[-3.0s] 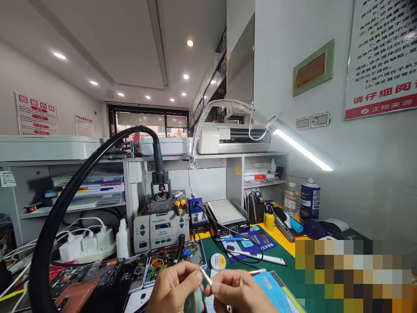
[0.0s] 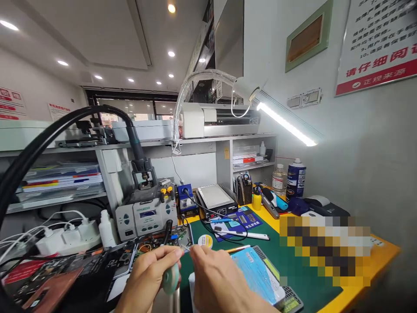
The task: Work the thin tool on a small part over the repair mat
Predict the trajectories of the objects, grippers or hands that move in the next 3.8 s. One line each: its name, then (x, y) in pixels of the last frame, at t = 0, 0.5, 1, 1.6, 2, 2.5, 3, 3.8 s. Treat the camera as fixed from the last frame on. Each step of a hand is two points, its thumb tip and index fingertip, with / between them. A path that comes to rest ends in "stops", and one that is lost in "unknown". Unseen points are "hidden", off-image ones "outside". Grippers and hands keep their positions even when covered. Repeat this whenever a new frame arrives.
small green tape roll: (171, 278) (172, 276) (170, 278) (174, 279) (173, 283) (169, 290) (166, 294) (164, 297)
thin metal tool: (186, 250) (185, 253) (188, 251) (190, 255) (192, 254) (190, 260) (188, 264) (188, 264)
left hand: (182, 249)/(181, 262) (184, 245)/(185, 260) (184, 244)/(184, 262) (187, 246)/(186, 261) (187, 247)/(188, 260) (186, 253)/(185, 268) (186, 259)/(185, 274) (187, 263)/(186, 279)
right hand: (191, 280)/(191, 272) (193, 258)/(192, 262) (188, 257)/(189, 268) (195, 263)/(191, 270) (200, 260)/(195, 268) (197, 262)/(190, 274) (193, 266)/(189, 278) (185, 269)/(189, 284)

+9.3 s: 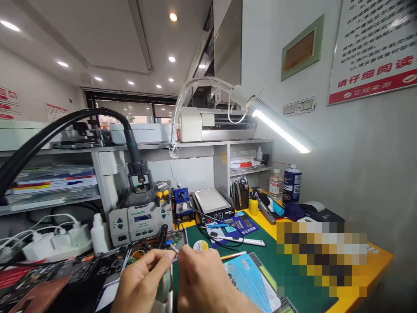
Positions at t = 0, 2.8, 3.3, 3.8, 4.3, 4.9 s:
small green tape roll: (166, 282) hidden hidden (160, 284) (184, 295) (195, 300)
thin metal tool: (176, 251) (174, 251) (171, 252) (194, 245) (219, 238) (220, 250)
right hand: (173, 280)/(183, 274) (157, 282)/(174, 278) (160, 294)/(173, 279) (176, 265)/(190, 272) (217, 238)/(217, 255) (223, 254)/(222, 273)

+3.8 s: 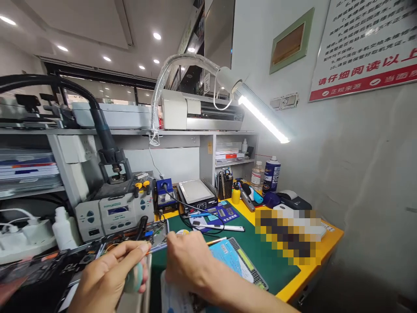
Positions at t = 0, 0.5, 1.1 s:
small green tape roll: (134, 278) (160, 286) (172, 289)
thin metal tool: (173, 236) (199, 228) (200, 240)
left hand: (151, 246)/(147, 255) (175, 253)/(176, 263) (184, 254)/(182, 249)
right hand: (153, 257)/(167, 262) (196, 228)/(196, 245) (202, 243)/(201, 261)

